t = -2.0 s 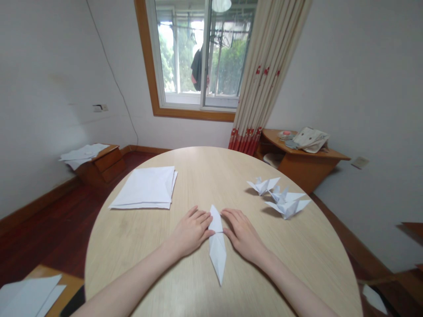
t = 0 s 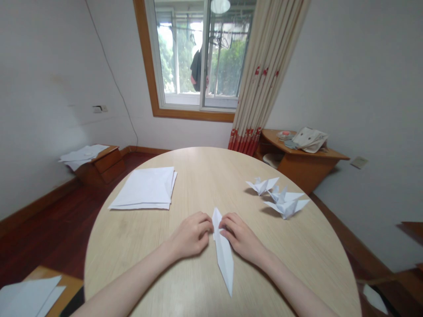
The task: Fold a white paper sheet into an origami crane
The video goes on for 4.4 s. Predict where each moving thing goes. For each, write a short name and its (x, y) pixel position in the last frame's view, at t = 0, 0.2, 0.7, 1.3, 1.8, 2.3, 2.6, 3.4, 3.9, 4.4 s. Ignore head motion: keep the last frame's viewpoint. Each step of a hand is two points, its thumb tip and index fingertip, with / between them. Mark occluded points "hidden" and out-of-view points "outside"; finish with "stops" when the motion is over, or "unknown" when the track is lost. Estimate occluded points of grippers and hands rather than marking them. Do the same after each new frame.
white origami paper crane: (223, 247) (224, 248) (224, 249) (219, 229) (219, 226) (219, 225) (219, 226) (218, 224) (219, 220) (217, 217)
left hand: (206, 233)/(216, 234) (208, 238)/(219, 239) (211, 245)/(219, 240) (213, 243)/(218, 240) (212, 234)/(217, 214) (212, 235)/(220, 216) (212, 234)/(220, 222) (216, 235)/(219, 226) (216, 233)/(221, 219) (216, 223)/(213, 219)
right hand: (223, 229)/(219, 232) (222, 229)/(221, 234) (230, 235)/(221, 235) (226, 239)/(222, 237) (226, 233)/(220, 215) (226, 232)/(220, 209) (225, 233)/(216, 211) (224, 225)/(224, 226) (221, 223)/(226, 233) (223, 221)/(223, 227)

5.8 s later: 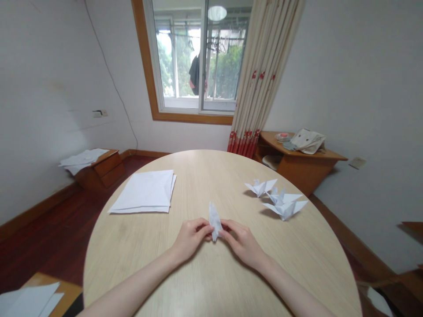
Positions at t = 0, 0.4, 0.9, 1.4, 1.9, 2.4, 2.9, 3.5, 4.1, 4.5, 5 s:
white origami paper crane: (215, 222) (215, 223) (215, 220) (216, 221) (214, 232) (216, 232) (217, 228) (216, 233) stops
left hand: (213, 226)/(214, 233) (215, 230)/(216, 235) (214, 225)/(215, 226) (212, 223)/(210, 211) (212, 223)/(213, 226) (212, 225)/(211, 228) (217, 227)/(219, 230) (215, 226)/(217, 230) (215, 229)/(218, 232) (218, 231)/(214, 235) (217, 231)/(213, 236)
right hand: (219, 231)/(214, 226) (214, 239)/(213, 228) (219, 231)/(212, 224) (220, 230)/(217, 219) (218, 228)/(220, 239) (218, 231)/(218, 238) (215, 238)/(217, 238) (219, 233)/(217, 238) (222, 228)/(217, 230) (221, 231)/(223, 239) (222, 230)/(227, 240)

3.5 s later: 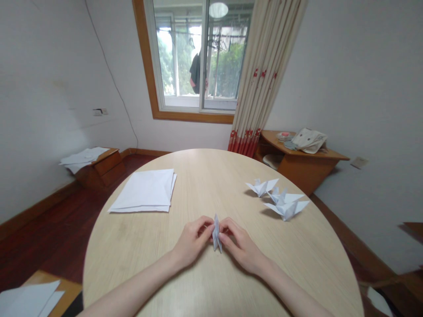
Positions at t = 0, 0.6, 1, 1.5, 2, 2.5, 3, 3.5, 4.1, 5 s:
white origami paper crane: (217, 233) (219, 233) (219, 237) (219, 235) (219, 232) (217, 221) (216, 213) (216, 217) (218, 220) (218, 222)
left hand: (215, 226)/(217, 230) (216, 229)/(218, 233) (218, 232)/(214, 236) (217, 231)/(213, 236) (213, 224)/(209, 231) (203, 213)/(200, 222) (195, 207)/(196, 211) (194, 210)/(195, 218) (199, 215)/(201, 231) (207, 219)/(201, 226)
right hand: (219, 233)/(218, 239) (222, 229)/(218, 230) (222, 232)/(223, 239) (223, 231)/(227, 241) (225, 227)/(230, 234) (232, 214)/(234, 224) (236, 209)/(236, 219) (236, 211)/(235, 220) (236, 215)/(237, 206) (228, 221)/(227, 225)

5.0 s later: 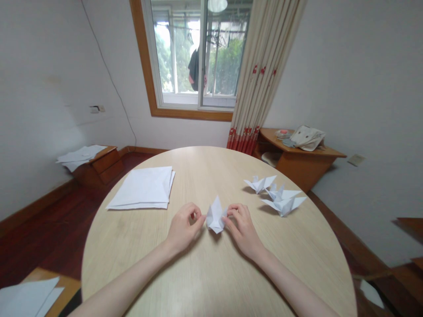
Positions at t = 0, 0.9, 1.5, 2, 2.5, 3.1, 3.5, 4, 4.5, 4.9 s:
left hand: (205, 214)/(199, 221) (207, 220)/(208, 223) (207, 220)/(208, 222) (207, 220)/(208, 223) (208, 220)/(209, 223) (214, 233)/(218, 223) (206, 220)/(210, 214) (217, 235)/(215, 206) (214, 229)/(214, 205) (212, 223)/(214, 206)
right hand: (225, 217)/(225, 220) (232, 220)/(221, 214) (232, 221)/(225, 222) (230, 225)/(225, 224) (228, 223)/(224, 225) (226, 225)/(221, 227) (226, 229)/(217, 226) (238, 206)/(233, 198) (229, 217)/(223, 210) (231, 221)/(224, 218)

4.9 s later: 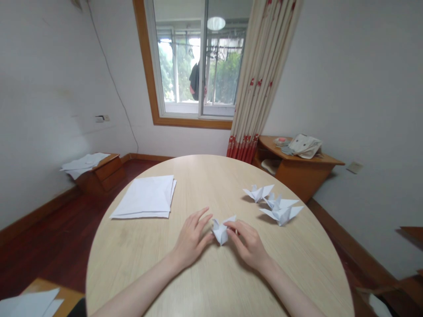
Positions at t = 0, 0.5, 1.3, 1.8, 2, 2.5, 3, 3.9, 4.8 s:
white origami paper crane: (221, 231) (221, 225) (248, 202) (252, 201) (251, 202) (251, 203) (253, 203) stops
left hand: (212, 233)/(214, 216) (212, 230)/(214, 226) (237, 194)/(240, 192) (244, 195)/(246, 193) (243, 196)/(245, 193) (244, 198)/(245, 192) (239, 195)/(239, 190) (144, 187)/(145, 183) (138, 203)/(125, 198)
right hand: (230, 231)/(223, 228) (228, 226)/(225, 231) (253, 192)/(251, 194) (255, 193)/(256, 198) (256, 193)/(255, 198) (256, 194)/(255, 199) (257, 193)/(254, 195) (189, 187)/(184, 184) (167, 209)/(169, 197)

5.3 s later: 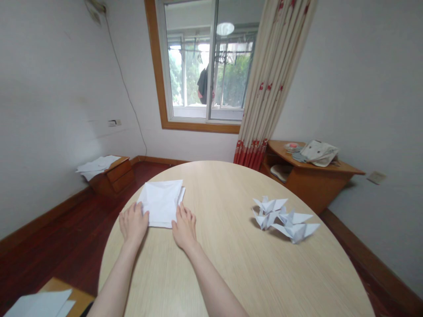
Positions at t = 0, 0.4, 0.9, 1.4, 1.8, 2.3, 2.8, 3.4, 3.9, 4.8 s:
creased white square paper sheet: (161, 202) (164, 201) (170, 194) (189, 199) (203, 216) (211, 232) (214, 236) (215, 241) (216, 240) (218, 242)
left hand: (145, 210)/(140, 203) (143, 207)/(146, 200) (152, 203)/(150, 194) (173, 210)/(171, 206) (185, 221)/(188, 220) (188, 226)/(190, 224) (192, 230)/(196, 223) (191, 227)/(197, 225) (191, 229)/(197, 216) (193, 231)/(190, 203)
right hand: (174, 221)/(175, 206) (179, 219)/(174, 208) (194, 215)/(187, 205) (222, 220)/(214, 209) (235, 238)/(228, 227) (239, 239)/(238, 245) (239, 235)/(239, 236) (241, 234)/(239, 230) (241, 235)/(240, 222) (242, 232)/(242, 216)

